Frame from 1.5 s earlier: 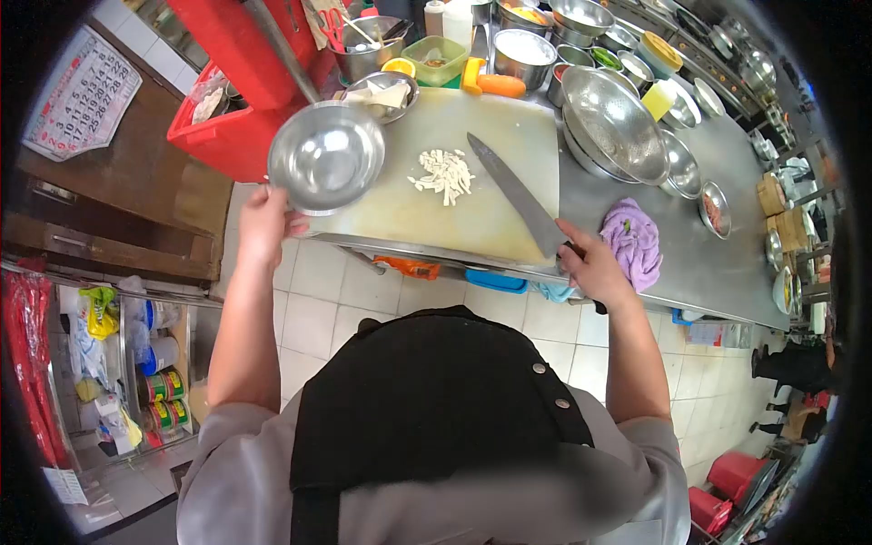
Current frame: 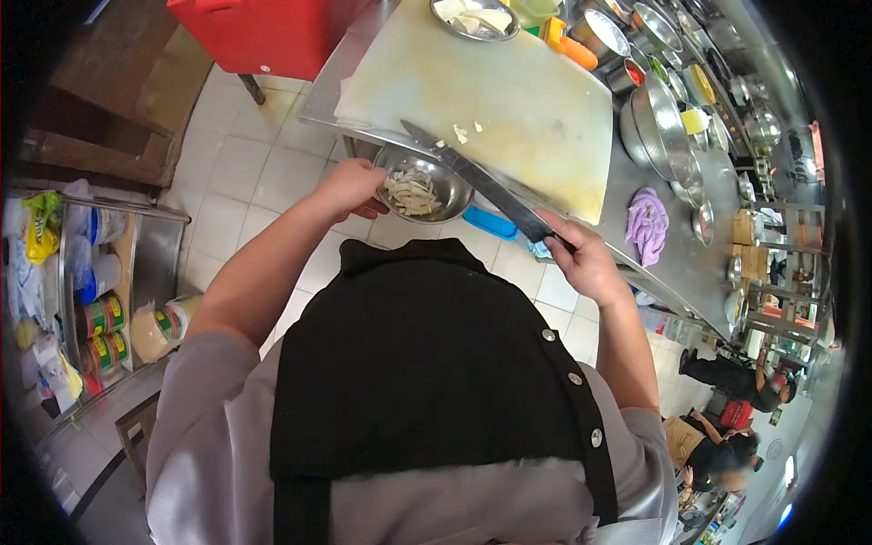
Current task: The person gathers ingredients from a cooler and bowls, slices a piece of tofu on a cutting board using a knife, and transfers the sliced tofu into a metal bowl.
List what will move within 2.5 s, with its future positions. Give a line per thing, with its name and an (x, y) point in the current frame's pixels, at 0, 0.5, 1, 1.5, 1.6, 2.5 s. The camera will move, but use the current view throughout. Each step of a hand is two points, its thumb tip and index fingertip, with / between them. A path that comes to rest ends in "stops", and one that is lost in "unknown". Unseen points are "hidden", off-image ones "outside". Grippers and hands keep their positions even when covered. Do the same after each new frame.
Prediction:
small steel bowl: (424, 184) (423, 185) (371, 196) (354, 175) (357, 172) (568, 115)
black-handled chef's knife: (493, 192) (520, 179) (461, 220) (531, 129) (514, 120) (526, 180)
pile of sliced tofu: (411, 193) (413, 195) (367, 210) (360, 185) (364, 184) (565, 127)
left hand: (385, 175)/(383, 177) (383, 177)/(382, 180) (324, 199)/(328, 206) (291, 186)/(296, 190) (287, 183)/(290, 187) (517, 95)/(494, 78)
right hand: (549, 242)/(541, 211) (560, 230)/(553, 206) (553, 254)/(522, 231) (588, 197)/(580, 168) (569, 173)/(576, 146) (756, 140)/(752, 134)

